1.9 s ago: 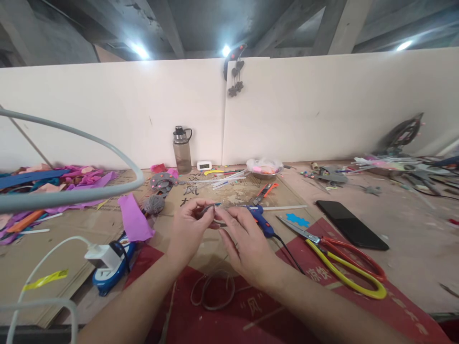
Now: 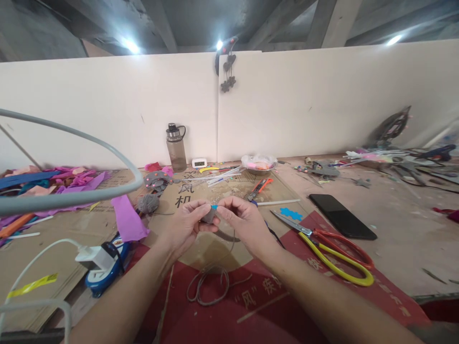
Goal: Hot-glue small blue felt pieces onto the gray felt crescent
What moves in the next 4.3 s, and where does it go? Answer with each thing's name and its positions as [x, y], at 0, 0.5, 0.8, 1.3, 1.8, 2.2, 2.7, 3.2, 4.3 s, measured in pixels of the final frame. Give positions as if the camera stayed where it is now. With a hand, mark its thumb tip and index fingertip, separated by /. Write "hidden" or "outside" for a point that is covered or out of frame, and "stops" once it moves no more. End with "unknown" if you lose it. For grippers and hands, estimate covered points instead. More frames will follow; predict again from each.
gray felt crescent: [210, 217] [211, 217] [213, 215] [214, 216] [216, 220] [216, 224] [197, 190] [194, 191] [181, 185]
small blue felt piece: [214, 207] [215, 206] [217, 205] [218, 206] [219, 208] [220, 210] [215, 225] [216, 223] [204, 216]
blue hot glue gun: [255, 203] [255, 203] [255, 203] [255, 203] [255, 203] [255, 203] [255, 203] [255, 203] [267, 186]
left hand: [213, 205]/[213, 210] [212, 205]/[213, 209] [213, 207]/[215, 206] [215, 209]/[214, 209] [219, 210]/[217, 213] [219, 211]/[216, 211] [208, 225]/[216, 225] [208, 228]/[217, 228] [196, 219]/[204, 219]
right hand: [217, 207]/[218, 213] [218, 210]/[220, 213] [221, 207]/[221, 211] [219, 208]/[222, 212] [221, 212]/[223, 215] [225, 214]/[225, 216] [223, 219]/[219, 219] [223, 216]/[223, 222] [263, 203]/[261, 199]

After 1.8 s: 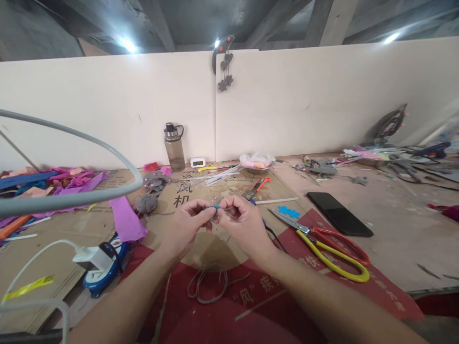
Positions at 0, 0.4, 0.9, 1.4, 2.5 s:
gray felt crescent: [214, 219] [214, 223] [195, 189] [192, 190] [178, 185]
small blue felt piece: [217, 207] [218, 210] [213, 224] [214, 223] [202, 216]
blue hot glue gun: [255, 206] [255, 206] [255, 206] [255, 206] [264, 185]
left hand: [217, 209]/[214, 213] [217, 210]/[214, 210] [206, 224]/[213, 224] [206, 227]/[215, 227] [193, 218]/[202, 218]
right hand: [219, 211]/[221, 214] [223, 213]/[222, 215] [220, 218]/[216, 218] [221, 215]/[221, 221] [260, 202]/[259, 197]

